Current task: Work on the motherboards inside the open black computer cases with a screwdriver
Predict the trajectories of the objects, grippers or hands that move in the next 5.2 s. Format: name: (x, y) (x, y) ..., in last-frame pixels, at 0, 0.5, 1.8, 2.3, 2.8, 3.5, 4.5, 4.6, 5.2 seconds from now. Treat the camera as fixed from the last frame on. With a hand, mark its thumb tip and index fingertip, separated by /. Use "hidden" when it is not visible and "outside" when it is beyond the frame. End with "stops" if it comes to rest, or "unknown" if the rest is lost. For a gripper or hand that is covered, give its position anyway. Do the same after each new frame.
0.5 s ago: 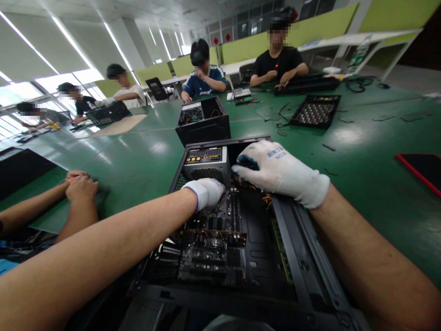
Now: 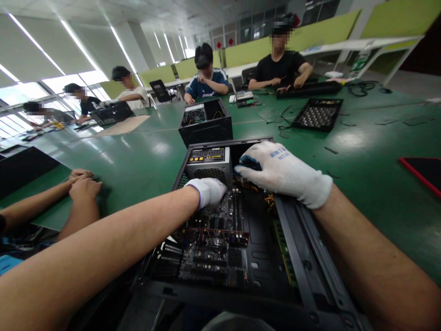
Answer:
black computer case with dark motherboard: (233, 234) (233, 234) (233, 234) (220, 231) (133, 198) (79, 178) stops
black computer case with green motherboard: (205, 122) (205, 122) (205, 122) (205, 122) (205, 122) (202, 126) (207, 157) (208, 163) (216, 213)
left hand: (215, 208)/(223, 197) (217, 204)/(223, 196) (224, 209)/(228, 189) (228, 200)/(222, 200) (177, 259)/(188, 250) (186, 229)/(188, 230) (188, 228)/(188, 231) (187, 228)/(187, 231) (180, 250)/(173, 254)
right hand: (236, 170)/(242, 164) (237, 169)/(243, 164) (247, 159)/(252, 147) (279, 188)/(279, 163) unknown

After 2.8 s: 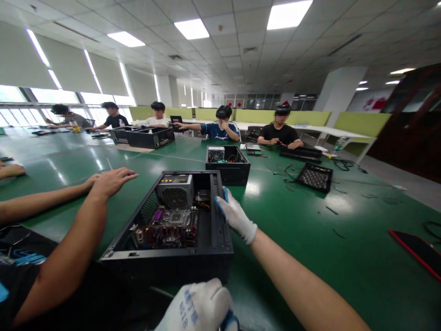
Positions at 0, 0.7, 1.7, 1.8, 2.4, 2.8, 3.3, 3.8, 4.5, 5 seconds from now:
black computer case with dark motherboard: (175, 220) (109, 187) stops
black computer case with green motherboard: (227, 165) (225, 165) (235, 194) (237, 200) (263, 249) (267, 255) (272, 258) stops
green RAM stick: hidden hidden hidden hidden (259, 234) (259, 234) (249, 230) (283, 229) (281, 245) (280, 249)
left hand: (219, 294)/(226, 286) (209, 265)/(210, 267) (211, 263)/(210, 267) (211, 264)/(209, 267) (244, 278)/(239, 281) (266, 310)/(259, 312) stops

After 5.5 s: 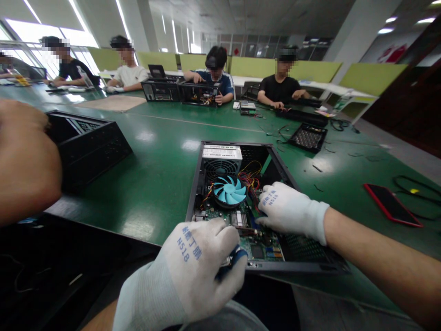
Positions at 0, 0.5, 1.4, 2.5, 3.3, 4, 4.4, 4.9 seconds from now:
turquoise CPU cooler fan: (229, 191) (230, 191) (255, 174) (271, 169) (280, 168) stops
left hand: (240, 253)/(230, 258) (241, 253)/(231, 257) (241, 252)/(231, 256) (240, 242)/(238, 235) (229, 205)/(234, 191) (231, 197)/(232, 188) (228, 202)/(229, 194) (230, 202)/(231, 195)
right hand: (258, 219)/(268, 213) (242, 207)/(248, 196) (255, 190)/(259, 190) (257, 175)/(262, 170) (255, 179)/(259, 171) stops

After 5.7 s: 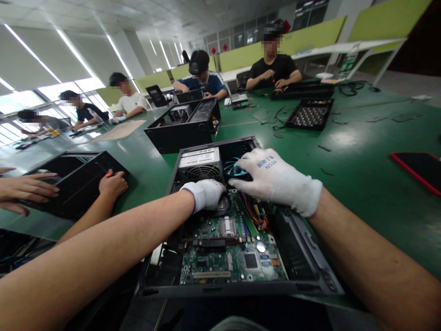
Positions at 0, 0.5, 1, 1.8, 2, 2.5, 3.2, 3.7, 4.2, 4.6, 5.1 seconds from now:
black computer case with green motherboard: (231, 224) (231, 224) (231, 224) (231, 224) (231, 224) (231, 224) (231, 224) (231, 224) (231, 224) (228, 225) (183, 217)
left hand: (221, 207)/(222, 197) (222, 208)/(222, 197) (220, 211)/(222, 196) (220, 212)/(222, 198) (220, 211)/(222, 197) (219, 208)/(222, 196) (220, 208)/(222, 195) (222, 212)/(224, 197) (226, 209)/(225, 188) (235, 197)/(228, 196) (169, 281)/(175, 276)
right hand: (232, 181)/(239, 169) (232, 182)/(240, 171) (232, 182)/(239, 170) (232, 182)/(239, 170) (232, 182)/(239, 170) (231, 182)/(239, 171) (231, 182)/(238, 171) (231, 182)/(239, 171) (232, 173)/(239, 164) (267, 189)/(263, 163) (217, 192)/(219, 164)

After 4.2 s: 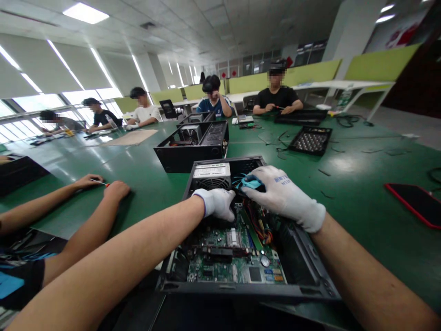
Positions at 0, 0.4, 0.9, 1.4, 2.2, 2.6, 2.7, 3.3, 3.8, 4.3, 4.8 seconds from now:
black computer case with green motherboard: (238, 234) (240, 234) (205, 222) (124, 211) (87, 186) stops
black computer case with blue motherboard: (193, 145) (193, 145) (193, 145) (193, 145) (193, 150) (201, 159) (207, 166) (239, 201) (255, 235) (254, 242) (255, 246)
black CPU cooler fan: hidden hidden hidden hidden hidden hidden hidden (204, 206) (204, 206) (204, 206) (220, 206)
left hand: (233, 220)/(232, 200) (246, 209)/(238, 208) (194, 274)/(197, 271) (188, 250)/(195, 243) (183, 238)/(184, 237) (185, 237)/(186, 241) (185, 237)/(187, 240) (194, 226)/(187, 230) (197, 281)/(184, 292) (209, 309)/(192, 309) (209, 310)/(191, 307)
right hand: (244, 187)/(249, 180) (274, 205)/(271, 181) (231, 202)/(232, 178) (143, 191)/(160, 176) (195, 154)/(199, 147) (202, 162)/(210, 155) (211, 173)/(219, 164) (255, 248)/(257, 227) (296, 330)/(278, 305) (246, 242)/(258, 232) (223, 219)/(223, 198)

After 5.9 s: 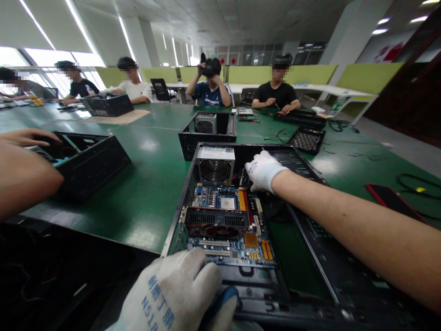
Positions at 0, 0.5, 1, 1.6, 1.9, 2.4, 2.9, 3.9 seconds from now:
left hand: (223, 290)/(210, 287) (213, 286)/(220, 285) (230, 194)/(230, 188) (227, 208)/(231, 200) (227, 205)/(233, 196) (228, 207)/(229, 198) (229, 207)/(230, 199) (232, 208)/(229, 199)

